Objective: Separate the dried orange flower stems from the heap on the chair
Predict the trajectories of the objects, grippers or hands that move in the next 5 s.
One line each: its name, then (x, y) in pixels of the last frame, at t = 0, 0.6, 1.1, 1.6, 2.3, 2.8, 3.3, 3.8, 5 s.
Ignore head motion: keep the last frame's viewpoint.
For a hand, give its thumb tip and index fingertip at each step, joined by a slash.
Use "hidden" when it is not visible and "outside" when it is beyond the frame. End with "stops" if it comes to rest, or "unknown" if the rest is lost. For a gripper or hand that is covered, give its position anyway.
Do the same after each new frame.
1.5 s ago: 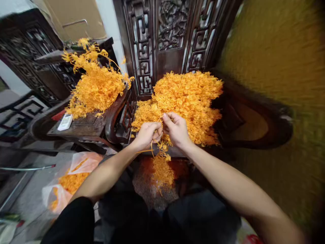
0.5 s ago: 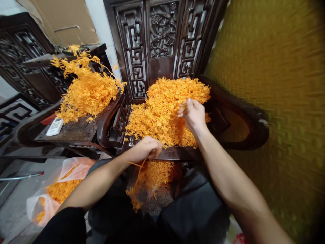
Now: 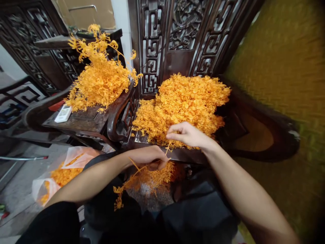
dried orange flower stem: (145, 171) (146, 172) (153, 154) (185, 151) (174, 134) (158, 136) (163, 146) (153, 123) (165, 135)
left hand: (167, 160)/(158, 168) (164, 160)/(160, 171) (154, 122)/(157, 133) (167, 137)/(166, 120) (169, 129)/(162, 128) (171, 142)/(163, 134) (173, 138)/(164, 142) (163, 130)/(151, 134) (171, 151)/(154, 146)
right hand: (167, 134)/(169, 135) (160, 88)/(159, 88) (169, 102)/(165, 98) unknown

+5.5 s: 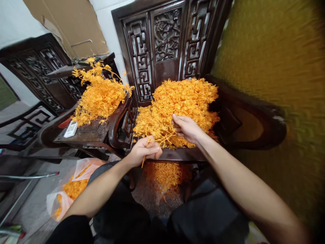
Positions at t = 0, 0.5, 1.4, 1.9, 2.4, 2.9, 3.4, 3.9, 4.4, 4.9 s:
dried orange flower stem: (158, 138) (159, 141) (156, 135) (160, 140) (162, 143) (161, 147) (161, 147) (159, 149) (160, 145) (159, 144)
left hand: (160, 149)/(148, 148) (162, 152)/(149, 150) (154, 146)/(142, 145) (165, 152)/(150, 150) (164, 156)/(149, 153) (158, 157)/(144, 153) (160, 156)/(147, 153) (159, 158)/(144, 152) (159, 153)/(146, 156) (162, 157)/(149, 156)
right hand: (170, 114)/(174, 125) (187, 98)/(190, 113) (180, 115)/(175, 128) (197, 100)/(200, 110) (177, 136)/(168, 139) (194, 104)/(195, 116) (168, 132)/(170, 143) (172, 126)/(178, 128) (162, 126)/(160, 133) (155, 134)/(155, 134)

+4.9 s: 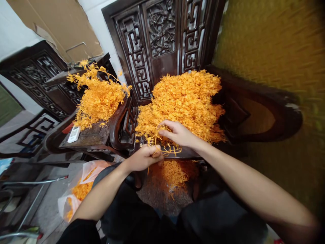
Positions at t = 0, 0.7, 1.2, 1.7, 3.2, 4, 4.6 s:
dried orange flower stem: (161, 144) (163, 142) (163, 142) (169, 153) (169, 151) (164, 148) (165, 164)
left hand: (165, 157)/(152, 156) (161, 160)/(146, 157) (169, 162)/(154, 157) (160, 175)/(153, 165) (164, 178)/(153, 167) (158, 172)/(146, 162) (160, 182)/(152, 171)
right hand: (156, 133)/(157, 133) (174, 117)/(169, 118) (168, 110)/(167, 123) (183, 106)/(182, 106) (170, 138)/(180, 143) (177, 135)/(185, 141) (161, 153)/(164, 148)

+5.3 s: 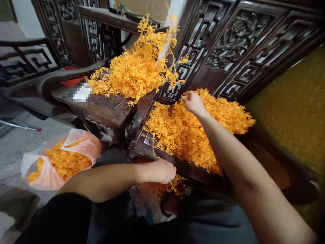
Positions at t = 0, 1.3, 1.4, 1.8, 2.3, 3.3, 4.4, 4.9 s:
branching dried orange flower stem: (165, 46) (165, 46) (165, 46) (165, 46) (165, 46) (165, 46) (273, 22) outside
left hand: (166, 178)/(169, 174) (155, 180)/(155, 176) (153, 179)/(154, 176) (152, 171)/(154, 166) (149, 166)/(150, 158) (167, 140)/(167, 143) (146, 73)/(135, 64) unknown

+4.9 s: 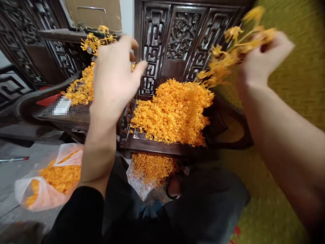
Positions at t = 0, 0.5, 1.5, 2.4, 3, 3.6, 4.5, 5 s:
branching dried orange flower stem: (235, 51) (205, 60) (154, 115) (152, 112) (160, 125) (155, 132) (164, 137) (168, 134)
right hand: (248, 40)/(243, 47) (217, 55)/(211, 59) (192, 98)/(189, 102) (173, 125)/(169, 129) (188, 100)/(186, 110) (185, 103)/(185, 112) (174, 122)/(170, 127) (178, 117)/(176, 121)

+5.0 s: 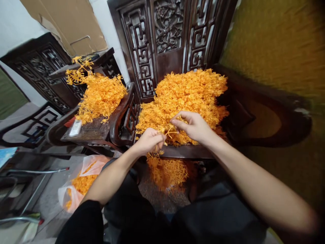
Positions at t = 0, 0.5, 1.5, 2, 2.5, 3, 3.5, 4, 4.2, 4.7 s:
branching dried orange flower stem: (160, 144) (159, 165) (159, 152) (154, 129) (146, 128) (149, 119) (149, 114) (147, 109) (137, 99) (166, 120)
left hand: (168, 138)/(160, 150) (171, 154)/(159, 162) (165, 139)/(161, 148) (143, 109)/(151, 115) (150, 114)/(155, 112) (142, 115)/(140, 109) (155, 119)/(145, 121) (151, 116)/(139, 121) (143, 108)/(131, 116) (162, 136)/(167, 129)
right hand: (166, 124)/(170, 127) (181, 110)/(181, 109) (168, 122)/(171, 125) (167, 121)/(166, 124) (155, 130)/(155, 132) (177, 107)/(177, 107) (161, 121)/(161, 129) (149, 149)/(157, 158) (150, 162)/(151, 165) (174, 116)/(178, 125)

